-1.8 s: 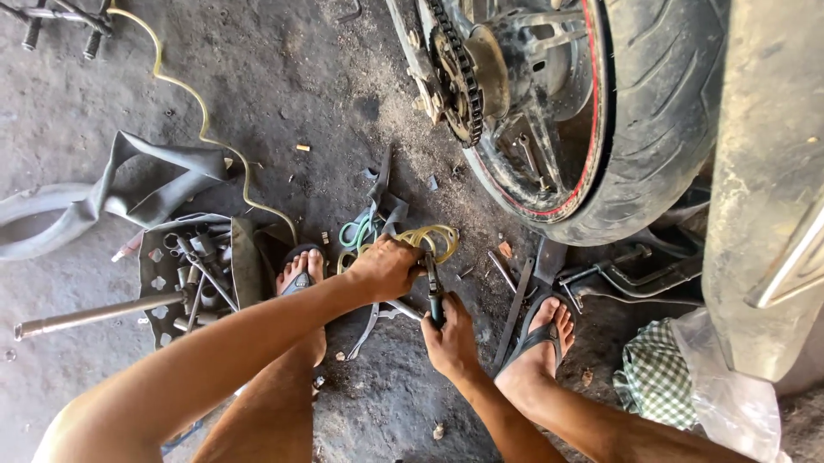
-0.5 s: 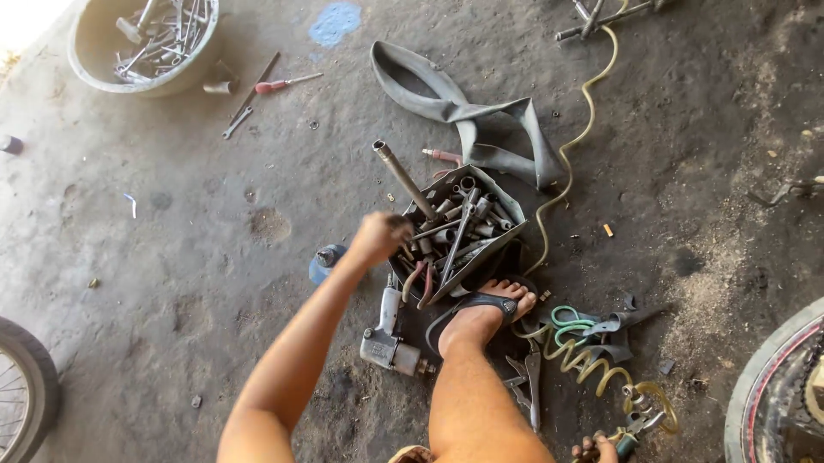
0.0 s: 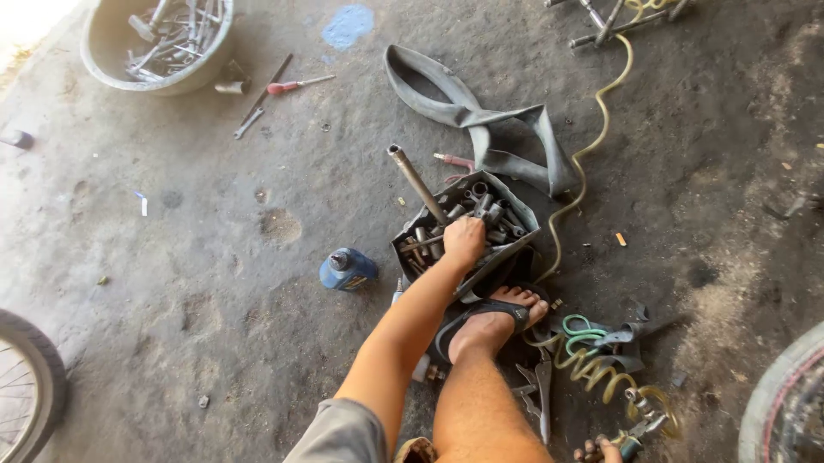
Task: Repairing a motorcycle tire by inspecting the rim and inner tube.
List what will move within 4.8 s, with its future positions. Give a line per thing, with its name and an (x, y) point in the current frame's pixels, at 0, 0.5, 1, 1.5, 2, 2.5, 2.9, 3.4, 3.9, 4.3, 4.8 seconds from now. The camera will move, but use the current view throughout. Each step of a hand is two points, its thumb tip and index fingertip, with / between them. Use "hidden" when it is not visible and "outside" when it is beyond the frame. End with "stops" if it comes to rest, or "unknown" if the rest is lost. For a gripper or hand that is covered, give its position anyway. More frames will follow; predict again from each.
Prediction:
green-handled pliers: (631, 439) hidden hidden hidden outside outside outside outside outside outside outside
yellow coiled air hose with metal fitting: (610, 377) (576, 346) (581, 340) (627, 382) (683, 433) (690, 440) (682, 437) (672, 433) (664, 424) (657, 421) (653, 421)
adjustable wrench: hidden (513, 226) (547, 211) (610, 300) (600, 354) (616, 408) (600, 427) (583, 430) (573, 431) (567, 437) (565, 433)
left hand: (476, 233)/(473, 234) (510, 230)/(505, 223) (543, 184)/(561, 201) (642, 312)/(647, 306) (635, 393)/(638, 360) (638, 436)/(658, 414) (644, 452)/(640, 432) (644, 462)/(628, 436) (644, 460)/(627, 438) (640, 454)/(616, 438) (639, 455)/(613, 443)
right hand: (492, 380)/(557, 355) (483, 352)/(550, 313) (498, 351)/(551, 332) unknown

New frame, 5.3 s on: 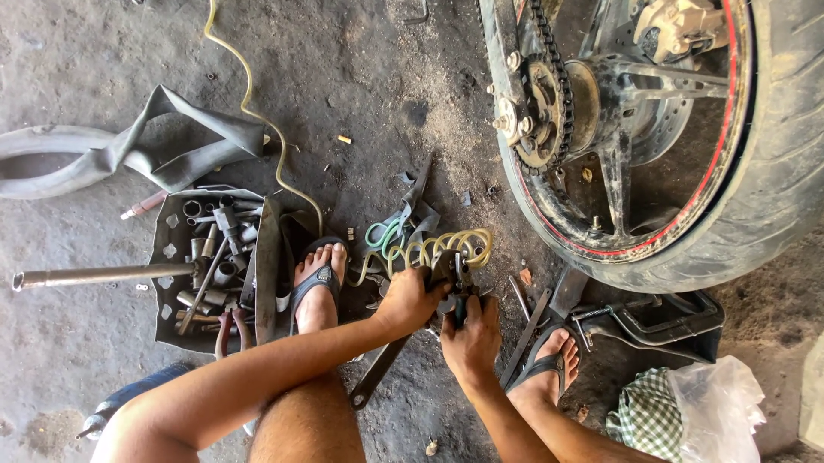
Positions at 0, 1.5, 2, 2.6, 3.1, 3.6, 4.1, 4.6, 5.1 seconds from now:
green-handled pliers: (461, 297) (472, 303) (443, 308) (454, 306) (454, 310) (446, 314) (425, 321) (440, 305) (488, 264)
yellow coiled air hose with metal fitting: (447, 248) (455, 248) (425, 248) (435, 246) (439, 243) (442, 243) (424, 252) (408, 255) (418, 250)
adjustable wrench: (400, 329) (423, 264) (389, 227) (392, 297) (392, 278) (379, 257) (371, 242) (352, 249) (232, 279)
left hand: (444, 287)/(432, 294) (420, 284)/(412, 270) (396, 242)/(405, 238) (422, 298)/(412, 303) (406, 264)/(405, 244) (402, 242)/(403, 238) (397, 237)/(401, 222) (381, 250)/(390, 226) (266, 236)/(263, 233)
right hand: (455, 313)/(465, 301) (470, 318)/(471, 308) (435, 332)/(431, 321) (440, 322)/(444, 328) (438, 326)/(438, 321) (429, 335)/(424, 323) (416, 355)/(410, 346) (442, 331)/(433, 312) (484, 288)/(478, 283)

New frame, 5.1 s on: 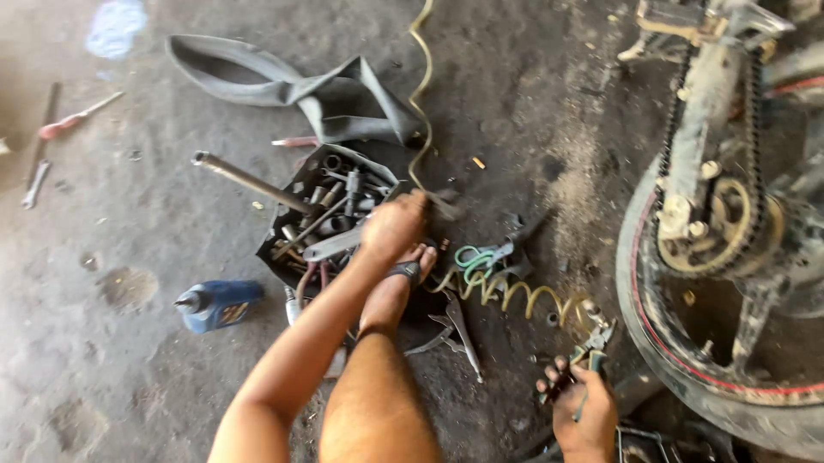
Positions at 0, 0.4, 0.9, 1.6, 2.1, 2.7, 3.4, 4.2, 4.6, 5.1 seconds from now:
green-handled pliers: (594, 352) (571, 356) (547, 359) (542, 361) (541, 360) (539, 359) (541, 359) (533, 357) (549, 363) (552, 350)
yellow coiled air hose with metal fitting: (530, 300) (547, 295) (563, 300) (561, 302) (559, 299) (554, 298) (549, 298) (546, 297) (539, 303) (522, 295)
adjustable wrench: (373, 231) (310, 231) (324, 221) stops
left hand: (417, 213)/(414, 208) (404, 204)/(388, 182) (550, 307)/(542, 316) (555, 326)/(547, 301) (555, 302)/(535, 322) (546, 298)/(529, 325) (542, 298)/(519, 324) (536, 329)/(541, 314) (418, 245)/(414, 240) (443, 252)/(433, 246)
right hand: (577, 371)/(574, 363) (549, 373)/(543, 365) (523, 371)/(525, 368) (518, 371)/(519, 371) (518, 374)/(521, 369) (518, 375)/(518, 369) (523, 372)/(522, 370) (519, 369)/(522, 357) (529, 373)/(522, 363) (530, 372)/(526, 355)

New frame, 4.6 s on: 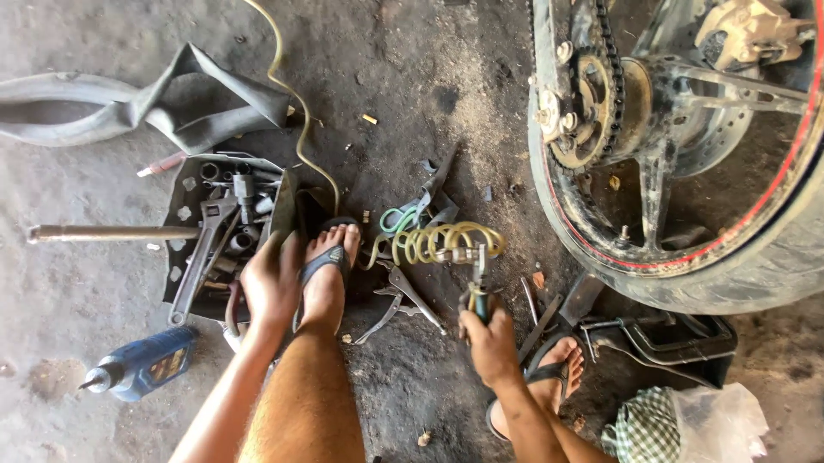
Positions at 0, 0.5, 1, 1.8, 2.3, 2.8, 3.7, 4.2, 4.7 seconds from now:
green-handled pliers: (476, 293) (477, 279) (472, 285) (474, 286) (476, 293) (492, 291) (500, 287) (488, 300) (506, 292)
yellow coiled air hose with metal fitting: (445, 242) (431, 241) (434, 243) (449, 241) (450, 246) (461, 245) (483, 238) stops
silver locking pliers: (402, 296) (402, 296) (391, 345) (427, 360) (373, 321) (267, 244) (449, 252) (457, 284) (446, 270)
left hand: (295, 246)/(294, 242) (351, 231)/(344, 228) (350, 239)/(341, 237) (386, 378)/(413, 331) (355, 235)/(347, 230) (257, 264)/(250, 231) (416, 265)/(421, 259) (432, 306)/(440, 291) (426, 292)/(439, 272)
right hand: (462, 311)/(454, 305) (466, 308)/(457, 294) (459, 307)/(450, 300) (456, 310)/(451, 307) (459, 313)/(453, 306) (470, 318)/(464, 305) (481, 307)/(467, 303) (464, 310)/(452, 307) (480, 310)/(473, 290)

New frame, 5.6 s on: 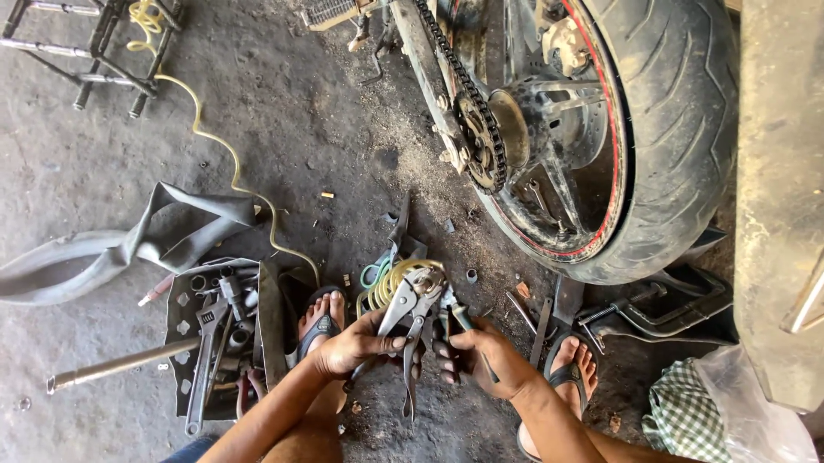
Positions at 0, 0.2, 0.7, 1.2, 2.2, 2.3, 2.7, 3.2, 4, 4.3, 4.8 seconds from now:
green-handled pliers: (453, 313) (451, 323) (449, 329) (433, 332) (433, 338) (440, 322) (433, 325) (451, 317) (424, 338) (423, 337) (435, 330)
yellow coiled air hose with metal fitting: (402, 280) (401, 284) (401, 283) (397, 280) (394, 281) (409, 271) (413, 267) (418, 286) (412, 285) stops
silver locking pliers: (407, 316) (402, 323) (393, 325) (388, 323) (386, 328) (374, 321) (337, 300) (336, 309) (366, 305) (367, 304) (334, 301)
left hand: (400, 345)/(412, 324) (397, 345)/(407, 332) (389, 345)/(396, 336) (397, 351)/(395, 339) (388, 359)/(387, 351) (377, 342)/(379, 337) (379, 327)/(342, 258) (370, 331)/(351, 273) (395, 324)/(374, 285) (396, 315)/(376, 283) (358, 294)/(361, 283)
right hand: (455, 343)/(444, 332) (456, 350)/(449, 343) (459, 357)/(446, 354) (430, 368)/(425, 363) (434, 372)/(423, 366) (437, 356)/(428, 353) (423, 349)/(425, 343) (438, 338)/(433, 323) (410, 368)/(409, 357) (409, 366)/(410, 357) (419, 358)/(416, 351)

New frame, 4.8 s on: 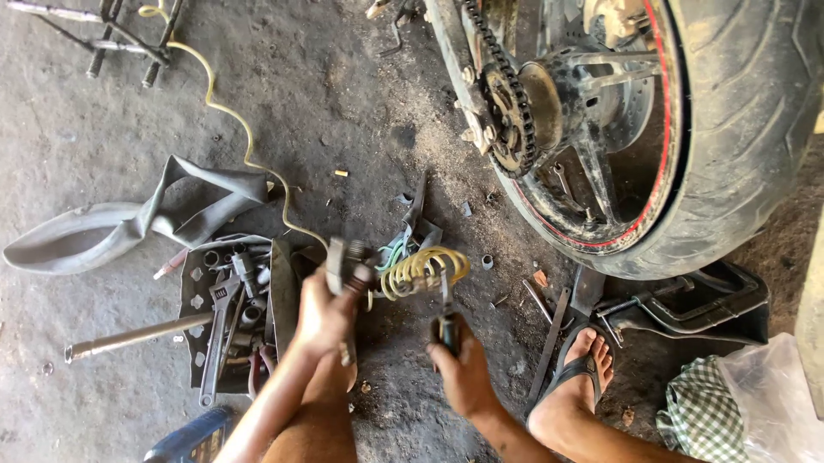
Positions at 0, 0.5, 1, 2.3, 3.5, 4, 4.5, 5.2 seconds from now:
green-handled pliers: (447, 319) (502, 293) (497, 288) (463, 341) (450, 339) (466, 331) (480, 298) (487, 311)
yellow coiled air hose with metal fitting: (422, 270) (444, 272) (445, 266) (400, 289) (407, 277) (406, 279) (433, 255) (453, 263)
silver locking pliers: (345, 286) (411, 353) (412, 333) (372, 324) (388, 321) (394, 322) (384, 327) (396, 277)
left hand: (370, 279)/(372, 268) (399, 365)/(430, 354) (416, 335)/(420, 332) (384, 350)/(381, 339) (408, 349)/(415, 311) (398, 361)/(392, 341) (384, 346)/(374, 358) (354, 331)/(361, 343)
right hand: (429, 347)/(426, 338) (481, 313)/(479, 307) (481, 310)/(478, 304) (475, 371)/(462, 366) (451, 377)/(441, 365) (477, 371)/(459, 360) (466, 335)/(465, 332) (464, 333)/(457, 322)

